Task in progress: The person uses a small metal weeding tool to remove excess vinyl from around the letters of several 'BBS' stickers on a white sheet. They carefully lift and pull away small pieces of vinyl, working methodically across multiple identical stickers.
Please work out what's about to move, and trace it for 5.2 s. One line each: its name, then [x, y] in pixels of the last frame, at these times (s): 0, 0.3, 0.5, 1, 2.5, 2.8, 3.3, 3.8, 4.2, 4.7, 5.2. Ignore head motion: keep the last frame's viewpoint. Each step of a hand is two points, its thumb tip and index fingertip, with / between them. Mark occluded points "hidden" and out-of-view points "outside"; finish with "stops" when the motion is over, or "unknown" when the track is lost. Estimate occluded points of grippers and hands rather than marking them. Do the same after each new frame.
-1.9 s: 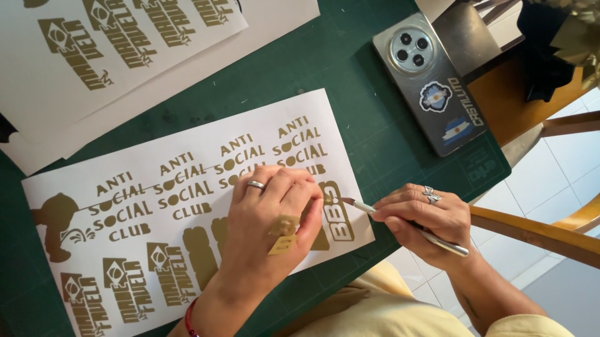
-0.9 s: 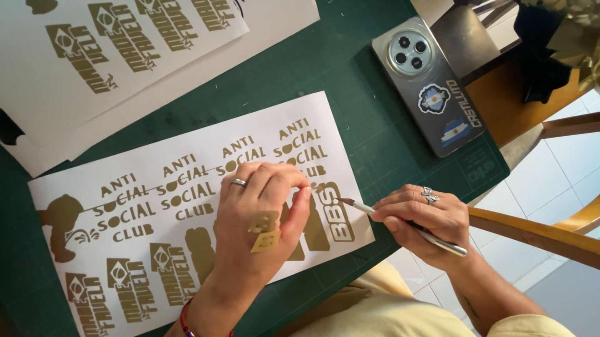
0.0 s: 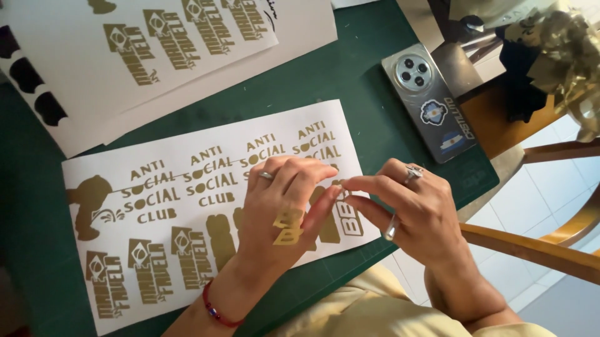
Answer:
metal weeding knife: [398, 208] [415, 207] [387, 222] [439, 225] [398, 252] [399, 250] [400, 249] [399, 248] [400, 247] [394, 249] [394, 250]
clump of gold vinyl scraps: [288, 227] [296, 223] [303, 217] [288, 208] [300, 218] [297, 217] [318, 238] [308, 232] [301, 224] stops
small gold vinyl letter S: [341, 192] [361, 176] [311, 210] hidden hidden hidden hidden hidden hidden hidden hidden
left hand: [335, 185]/[332, 176] [336, 187]/[332, 174] [327, 188]/[331, 170] [319, 177]/[323, 153] [334, 229]/[321, 153] [332, 224]/[323, 155] [333, 226]/[322, 226] [320, 219]/[316, 231] [321, 214]/[313, 227] stops
right hand: [353, 199]/[349, 185] [371, 175]/[371, 171] [322, 211]/[325, 203] [432, 272]/[405, 221] [384, 249]/[380, 244] [383, 248]/[379, 243] [383, 246]/[379, 243] [382, 248]/[378, 243] [385, 245]/[380, 243] [375, 249]/[372, 242] [374, 253]/[372, 244]

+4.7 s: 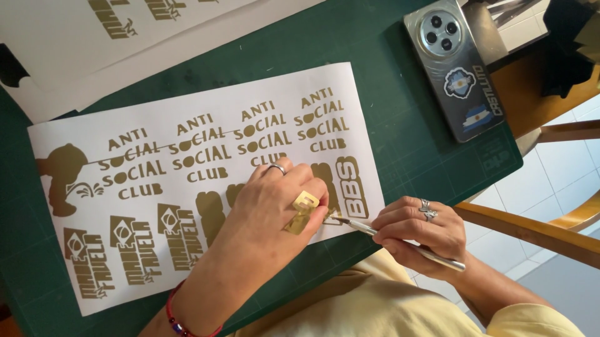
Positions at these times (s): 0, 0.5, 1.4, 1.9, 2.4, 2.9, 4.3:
metal weeding knife: [401, 243] [402, 244] [482, 243] [426, 219] [394, 223] [409, 251] [395, 234]
clump of gold vinyl scraps: [301, 213] [300, 212] [278, 210] [296, 212] [291, 204] [290, 202] [295, 202]
small gold vinyl letter B: [331, 213] [330, 212] [342, 190] [371, 180] [297, 218] hidden hidden
left hand: [322, 203]/[312, 215] [322, 201]/[311, 213] [331, 191]/[331, 192] [335, 179]/[331, 165] [314, 175]/[328, 160] [321, 191]/[328, 145] [325, 195]/[328, 142]
right hand: [380, 243]/[377, 234] [379, 247]/[377, 235] [479, 217]/[438, 216] [379, 181]/[379, 179] [314, 246]/[306, 222] [417, 275]/[381, 240] [386, 239]/[380, 231]

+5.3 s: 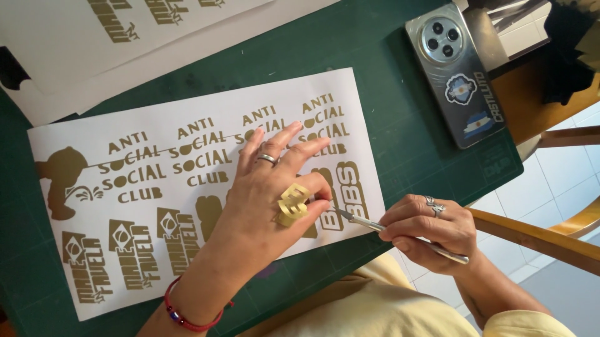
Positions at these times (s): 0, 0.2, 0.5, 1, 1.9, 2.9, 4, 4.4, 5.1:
metal weeding knife: [403, 237] [402, 235] [400, 233] [402, 234] [400, 234] [399, 235] [391, 233] [391, 234] [403, 176]
clump of gold vinyl scraps: [292, 204] [292, 203] [293, 203] [296, 203] [295, 205] [289, 198] [289, 197] [286, 195] [277, 191]
small gold vinyl letter B: [332, 203] [332, 202] [333, 202] [332, 202] [333, 202] [330, 198] [330, 195] [330, 192] [344, 188]
left hand: [327, 200]/[320, 205] [326, 199]/[319, 205] [330, 205]/[317, 207] [326, 190]/[317, 202] [327, 194]/[316, 204] [325, 197]/[317, 200] [323, 193]/[315, 198] [323, 187]/[316, 197] [334, 189]/[325, 170]
right hand: [394, 240]/[383, 233] [394, 240]/[383, 231] [390, 236]/[382, 230] [391, 235]/[381, 232] [389, 234]/[379, 232] [389, 236]/[380, 233] [383, 244]/[373, 229] [382, 242]/[373, 230] [359, 206]/[376, 189]

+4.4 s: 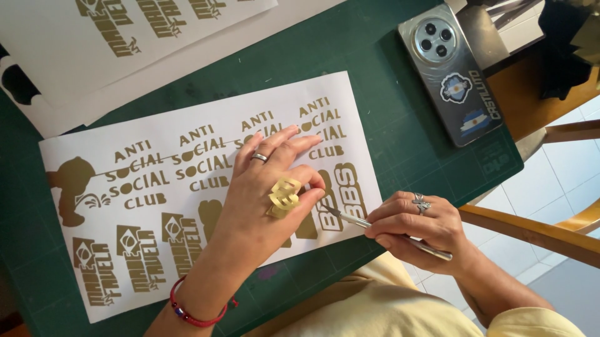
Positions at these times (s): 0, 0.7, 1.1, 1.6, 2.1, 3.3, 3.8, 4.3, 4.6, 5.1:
metal weeding knife: [388, 232] [396, 174] [399, 160] [341, 247] [391, 235] [386, 220] [389, 219] [385, 219] stops
clump of gold vinyl scraps: [283, 197] [274, 193] [288, 204] [282, 199] [282, 197] [289, 197] [288, 201] [280, 193] [277, 191] [274, 188]
small gold vinyl letter B: [326, 192] [339, 188] [354, 164] [287, 204] hidden hidden hidden hidden hidden hidden
left hand: [319, 188]/[313, 198] [329, 189]/[320, 170] [332, 192]/[320, 159] [319, 183]/[323, 152] [305, 175]/[318, 145] [316, 182]/[317, 164] [319, 183]/[312, 188] [314, 174]/[309, 182] [311, 171]/[309, 177] [307, 170]/[306, 178]
right hand: [379, 241]/[370, 229] [354, 205]/[370, 188] [366, 165]/[375, 173] [313, 252]/[305, 243] [384, 238]/[374, 224] [383, 222]/[368, 215] [386, 219]/[369, 215] [379, 227]/[365, 215] stops

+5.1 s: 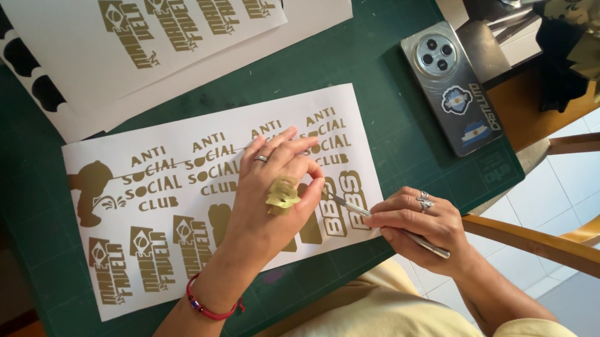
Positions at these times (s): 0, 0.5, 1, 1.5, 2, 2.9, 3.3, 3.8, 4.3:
metal weeding knife: [388, 226] [388, 226] [390, 228] [448, 219] [405, 205] [407, 211] [419, 233] [413, 207] [415, 206]
clump of gold vinyl scraps: [282, 194] [279, 193] [271, 193] [265, 205] [268, 207] [298, 200] [283, 194] [278, 201] [276, 203]
small gold vinyl letter S: [325, 183] [323, 179] [319, 171] [326, 174] [338, 182] [346, 167] hidden hidden hidden
left hand: [315, 176]/[314, 184] [314, 176]/[313, 180] [310, 166]/[308, 172] [320, 170]/[315, 162] [327, 180]/[319, 160] [324, 182]/[316, 148] [314, 183]/[314, 146] [308, 186]/[305, 151] [310, 192]/[305, 152]
right hand: [386, 232]/[370, 220] [386, 232]/[370, 220] [386, 236]/[371, 223] [453, 223]/[416, 203] [352, 180]/[352, 180] [359, 168]/[357, 171] [356, 221]/[339, 215] [363, 225]/[348, 203] [366, 224]/[349, 206]

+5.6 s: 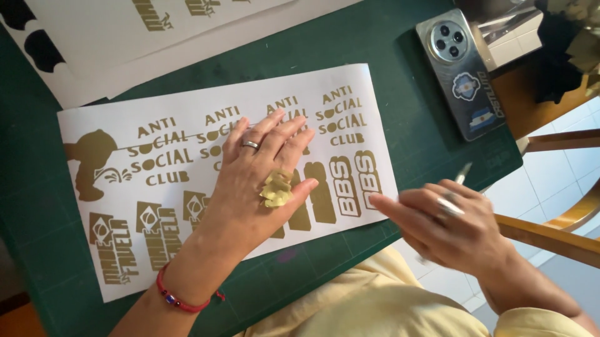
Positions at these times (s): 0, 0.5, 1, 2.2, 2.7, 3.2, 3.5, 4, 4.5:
metal weeding knife: [442, 213] [405, 258] [405, 251] [399, 232] stops
clump of gold vinyl scraps: [276, 190] [279, 194] [285, 194] [291, 197] [293, 211] [301, 218] [301, 213] [300, 214] [290, 202]
left hand: [313, 182]/[311, 134] [324, 206]/[315, 131] [327, 199]/[318, 130] [332, 207]/[325, 132] [327, 209]/[319, 196] [328, 199]/[318, 206] [325, 197]/[314, 208] stops
right hand: [386, 223]/[382, 200] [401, 280]/[388, 253] [391, 262]/[382, 243] [382, 226]/[379, 228] [386, 225]/[379, 227] [386, 225]/[379, 226] [385, 226]/[378, 226] [385, 228]/[379, 227] [381, 232]/[376, 227]

